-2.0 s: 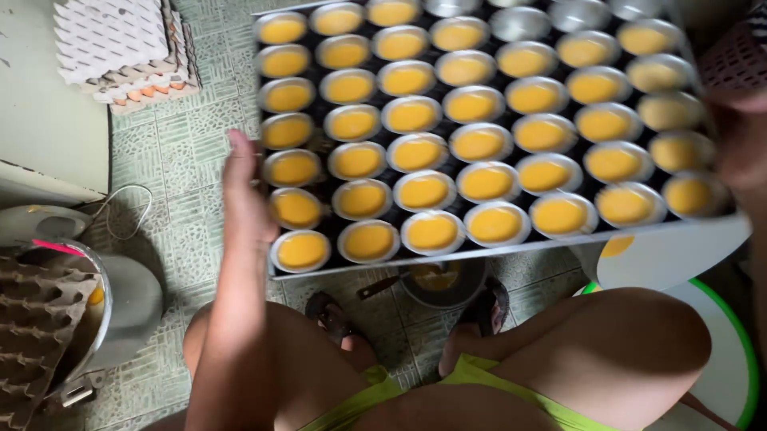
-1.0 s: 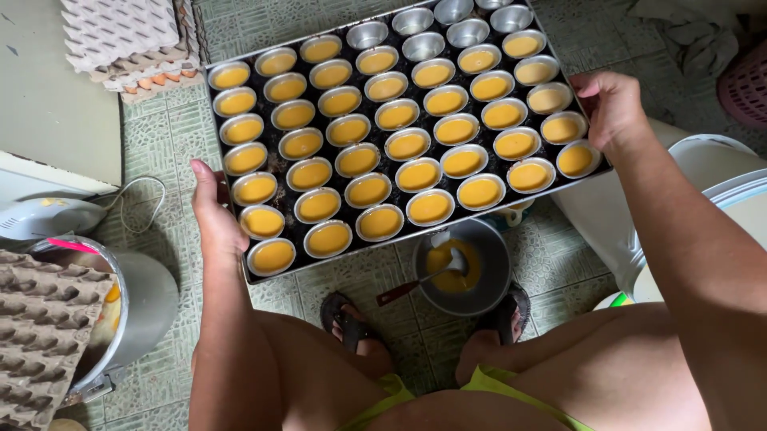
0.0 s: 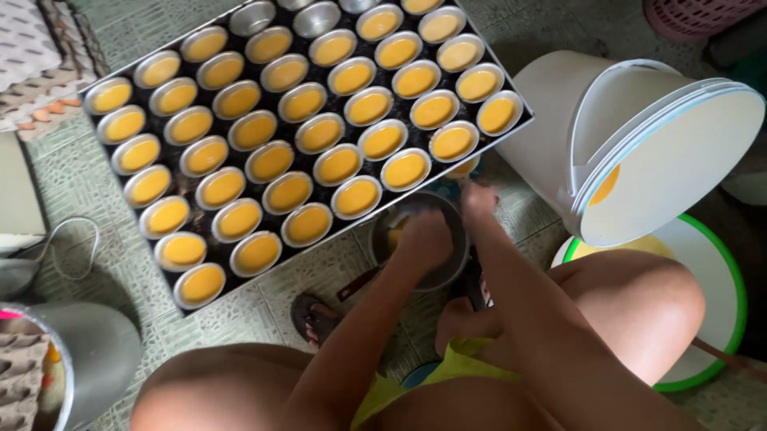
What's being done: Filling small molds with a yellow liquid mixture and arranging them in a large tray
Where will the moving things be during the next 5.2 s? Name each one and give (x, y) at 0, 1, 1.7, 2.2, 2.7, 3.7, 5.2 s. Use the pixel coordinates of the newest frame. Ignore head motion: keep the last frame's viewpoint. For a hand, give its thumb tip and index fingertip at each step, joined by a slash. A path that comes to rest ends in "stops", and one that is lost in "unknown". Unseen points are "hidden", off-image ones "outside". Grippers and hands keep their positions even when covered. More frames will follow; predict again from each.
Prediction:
small metal measuring cup: hidden hidden (426, 283) (389, 272) (400, 274) (399, 274) (297, 88)
plastic pouring jug with handle: (463, 170) hidden (481, 192) (484, 270) (462, 286) (463, 277) (515, 233)
left hand: (443, 232)/(436, 228) (460, 200)/(451, 185) (437, 307)/(425, 272) (398, 314)/(371, 269) (404, 312)/(390, 275) (402, 308)/(388, 271) (305, 115)/(277, 72)
right hand: (467, 180)/(474, 182) (477, 172)/(474, 169) (501, 195)/(495, 207) (532, 270)/(537, 277) (503, 290)/(517, 287) (504, 279)/(528, 271) (583, 236)/(569, 242)

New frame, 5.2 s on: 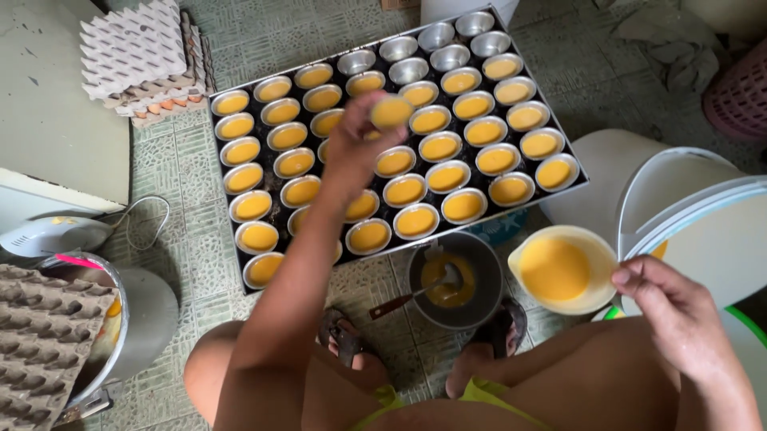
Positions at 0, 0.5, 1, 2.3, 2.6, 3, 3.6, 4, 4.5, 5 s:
small metal measuring cup: (389, 114) (342, 59) hidden (454, 283) (451, 283) (450, 284) (451, 282) (454, 278) (451, 180) (397, 66)
plastic pouring jug with handle: (563, 269) (551, 274) (552, 275) (526, 278) (531, 276) (530, 276) (528, 273) (544, 267) (556, 266) (547, 272)
left hand: (404, 132)/(390, 97) (338, 71)/(335, 42) (339, 64)/(363, 30) (462, 303)/(454, 263) (459, 302)/(450, 264) (458, 302)/(449, 264) (458, 300)/(448, 261) (461, 297)/(452, 257) (459, 201)/(447, 162) (403, 78)/(394, 50)
right hand: (631, 282)/(616, 286) (603, 280)/(599, 290) (606, 282)/(604, 294) (568, 280)/(589, 280) (577, 281)/(596, 281) (578, 280)/(599, 278) (573, 277)/(594, 278) (602, 267)/(604, 279) (615, 278)/(605, 283) (597, 277)/(597, 286)

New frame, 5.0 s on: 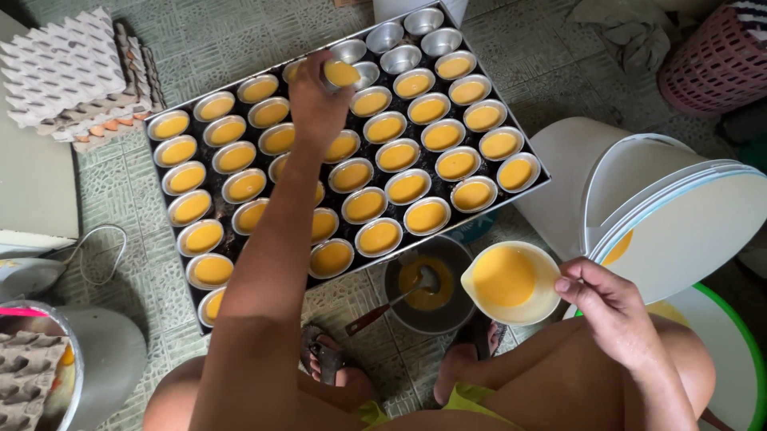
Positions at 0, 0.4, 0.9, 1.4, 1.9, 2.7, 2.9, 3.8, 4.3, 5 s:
small metal measuring cup: (339, 75) (334, 73) (326, 70) (406, 285) (407, 314) (409, 311) (409, 310) (420, 266) (397, 85) (395, 94)
plastic pouring jug with handle: (513, 283) (514, 281) (514, 283) (490, 289) (473, 305) (480, 303) (481, 303) (524, 275) (513, 286) (512, 284)
left hand: (347, 87)/(333, 58) (329, 78)/(359, 38) (343, 79)/(318, 57) (415, 307)/(404, 261) (416, 334)/(404, 293) (419, 330)/(405, 290) (419, 330)/(405, 289) (429, 289)/(416, 242) (411, 98)/(392, 65) (380, 70)/(423, 35)
right hand: (562, 285)/(562, 294) (563, 285)/(564, 294) (568, 289)/(568, 298) (535, 294)/(553, 290) (507, 309)/(532, 297) (519, 309)/(545, 299) (520, 307)/(547, 299) (585, 284)/(574, 286) (563, 289)/(561, 299) (557, 286)/(558, 293)

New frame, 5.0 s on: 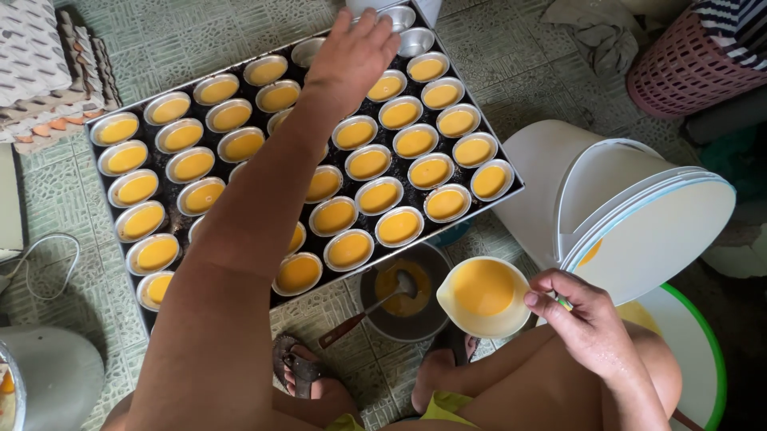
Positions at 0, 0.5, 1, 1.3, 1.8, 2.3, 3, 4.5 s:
small metal measuring cup: (361, 99) (360, 107) (383, 321) (373, 337) (368, 337) (370, 333) (379, 322) hidden
plastic pouring jug with handle: (487, 296) (492, 293) (445, 323) (434, 335) (430, 338) (432, 334) (485, 297) (492, 291)
left hand: (348, 70)/(392, 34) (378, 124)/(360, 90) (391, 340)/(380, 298) (384, 356)/(369, 315) (378, 355)/(361, 314) (380, 353)/(363, 309) (387, 346)/(376, 296) (292, 62)/(326, 25)
right hand: (531, 298)/(532, 305) (543, 302)/(542, 308) (472, 327)/(502, 321) (463, 335)/(498, 330) (466, 337)/(502, 340) (468, 333)/(504, 339) (544, 297)/(547, 314) (540, 292)/(545, 302)

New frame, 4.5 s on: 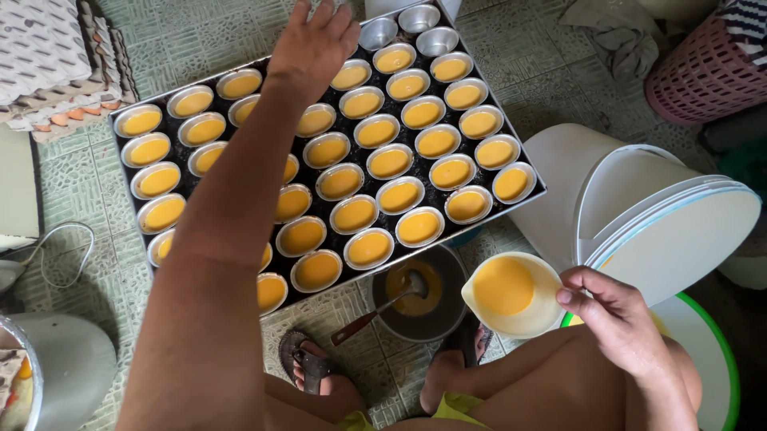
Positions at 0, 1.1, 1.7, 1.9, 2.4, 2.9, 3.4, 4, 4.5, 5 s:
small metal measuring cup: hidden (419, 327) (409, 329) (409, 328) (412, 326) (415, 323) (421, 313) (389, 111) (363, 26) (383, 108)
plastic pouring jug with handle: (514, 293) (483, 330) (489, 331) (488, 331) (487, 333) (491, 331) (514, 307) (523, 299) stops
left hand: (317, 58)/(353, 21) (427, 347)/(418, 305) (419, 347)/(406, 307) (419, 348)/(406, 307) (422, 348)/(409, 305) (426, 346)/(413, 301) (431, 338)/(418, 289) (405, 129)/(385, 90) (355, 41)/(357, 3) (362, 37)/(401, 10)
right hand: (564, 296)/(569, 307) (515, 331)/(543, 326) (525, 338)/(553, 327) (524, 337)/(552, 328) (525, 339)/(551, 329) (529, 336)/(553, 326) (573, 306)/(584, 324) (576, 305)/(571, 313) (567, 303)/(570, 306) (569, 303)/(571, 306)

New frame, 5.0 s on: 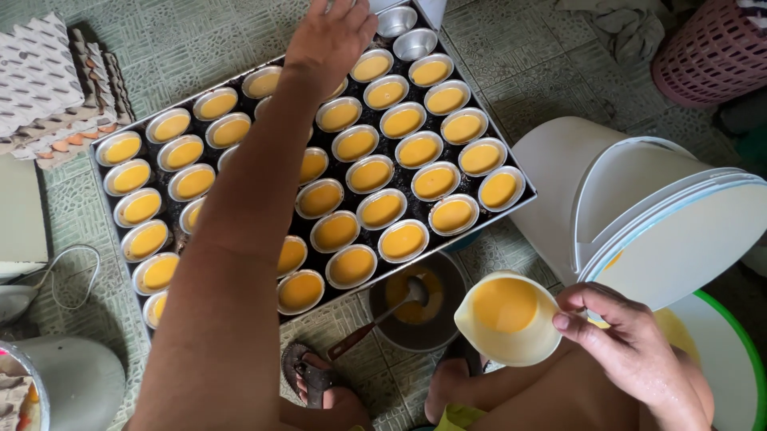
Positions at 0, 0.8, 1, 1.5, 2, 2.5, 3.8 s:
small metal measuring cup: (353, 121) (400, 321) (405, 349) (386, 360) (384, 360) (388, 359) (401, 90)
plastic pouring jug with handle: (508, 317) (475, 341) (456, 353) (451, 370) (450, 378) (452, 377) (495, 326)
left hand: (330, 46)/(368, 15) (408, 340)/(398, 293) (415, 369)/(403, 324) (398, 380)/(381, 336) (398, 379)/(380, 336) (399, 381)/(383, 336) (417, 112)/(395, 69)
right hand: (559, 320)/(562, 322) (510, 352)/(539, 341) (477, 362)/(515, 348) (482, 377)/(521, 365) (484, 386)/(532, 378) (486, 383)/(534, 379) (544, 331)/(538, 335)

